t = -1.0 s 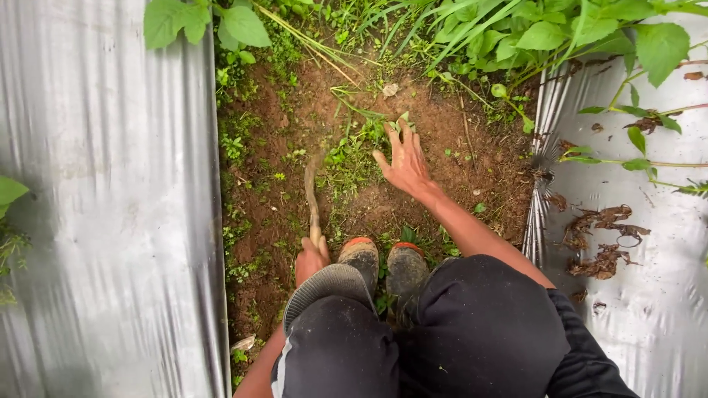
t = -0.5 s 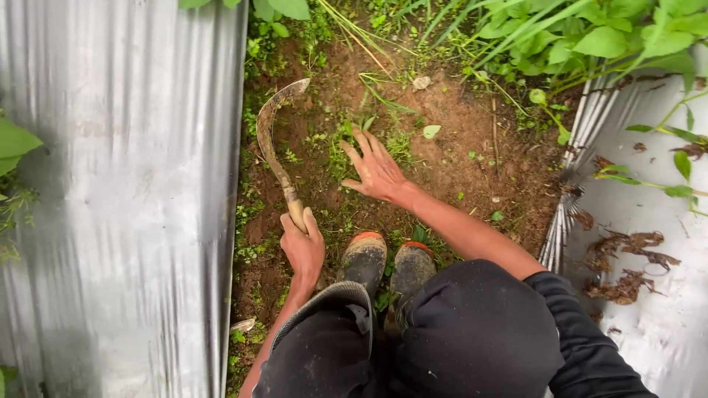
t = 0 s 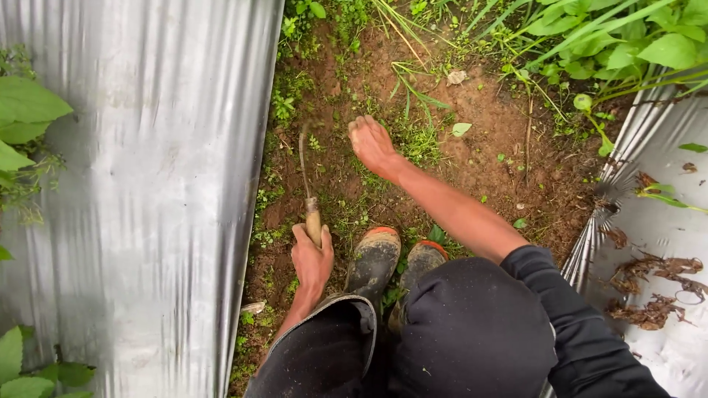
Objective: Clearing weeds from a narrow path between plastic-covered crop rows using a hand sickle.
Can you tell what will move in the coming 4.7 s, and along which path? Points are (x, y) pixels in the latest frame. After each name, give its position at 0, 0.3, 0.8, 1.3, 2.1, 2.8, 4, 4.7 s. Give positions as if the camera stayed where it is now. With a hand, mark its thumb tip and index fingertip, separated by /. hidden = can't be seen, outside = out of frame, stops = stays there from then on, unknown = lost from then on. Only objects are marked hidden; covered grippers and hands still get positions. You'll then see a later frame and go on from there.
hand sickle with wooden handle: (306, 188) (298, 188) (305, 193) (299, 184) (318, 182) (323, 172) (327, 177) (350, 181)
clump of pulled green weeds: (416, 143) (416, 143) (416, 143) (416, 143) (450, 145) (455, 134) stops
left hand: (325, 229)/(314, 230) (324, 230)/(316, 232) (327, 231)/(313, 232) (323, 221)/(318, 230) (338, 226)/(328, 227) (342, 213)/(331, 212) (342, 212)/(337, 216) (352, 222)/(346, 232)
right hand: (353, 135)/(356, 134) (358, 141)/(361, 138) (364, 148)/(365, 151) (365, 124)/(370, 105) (390, 157)/(383, 130) (389, 113)/(388, 115) (397, 106)/(400, 111) (415, 104)/(414, 101)

